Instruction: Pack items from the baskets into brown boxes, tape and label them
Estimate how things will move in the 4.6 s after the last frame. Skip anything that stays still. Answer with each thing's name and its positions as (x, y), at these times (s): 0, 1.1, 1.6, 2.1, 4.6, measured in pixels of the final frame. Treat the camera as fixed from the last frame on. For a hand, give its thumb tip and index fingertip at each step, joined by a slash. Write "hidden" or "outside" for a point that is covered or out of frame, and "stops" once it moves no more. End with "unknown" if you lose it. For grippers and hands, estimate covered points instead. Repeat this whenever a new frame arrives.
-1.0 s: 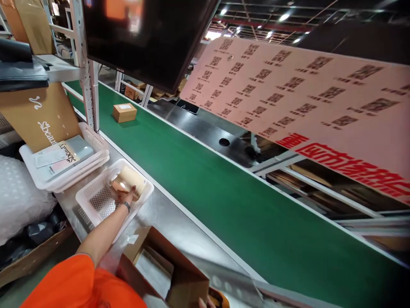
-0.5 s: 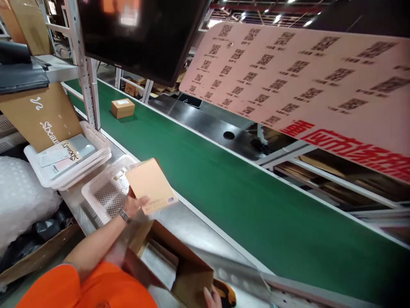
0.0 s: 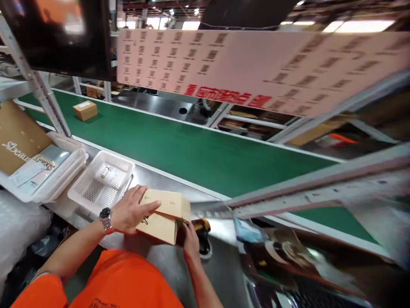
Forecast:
brown cardboard box with white lettering: (163, 229) (160, 219) (160, 225) (158, 217) (167, 233)
cream product box: (163, 215) (151, 219) (149, 216) (149, 216) hidden
small clear-wrapped item: (108, 172) (108, 172) (108, 169) (133, 175) hidden
yellow and black tape dispenser: (202, 237) (202, 237) (202, 237) (202, 237) (217, 233)
left hand: (137, 228)/(160, 201) (160, 228)/(166, 230) (111, 166)/(110, 165) (131, 180)/(130, 182) (156, 211)/(156, 208)
right hand: (183, 221)/(179, 217) (185, 221)/(182, 218) (185, 225)/(184, 220) (184, 220)/(178, 214) (214, 233)/(219, 221)

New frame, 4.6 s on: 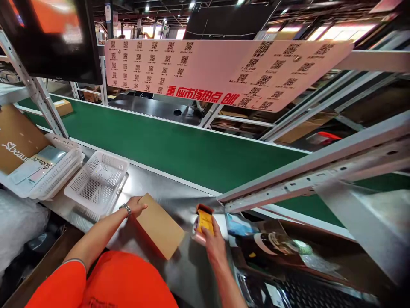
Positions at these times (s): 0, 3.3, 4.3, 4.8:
brown cardboard box with white lettering: (158, 226) (158, 212) (161, 205) (163, 202)
yellow and black tape dispenser: (204, 224) (211, 244) stops
left hand: (147, 206)/(148, 203) (149, 196)/(148, 202) unknown
right hand: (201, 223)/(206, 213) (181, 244)/(193, 225) unknown

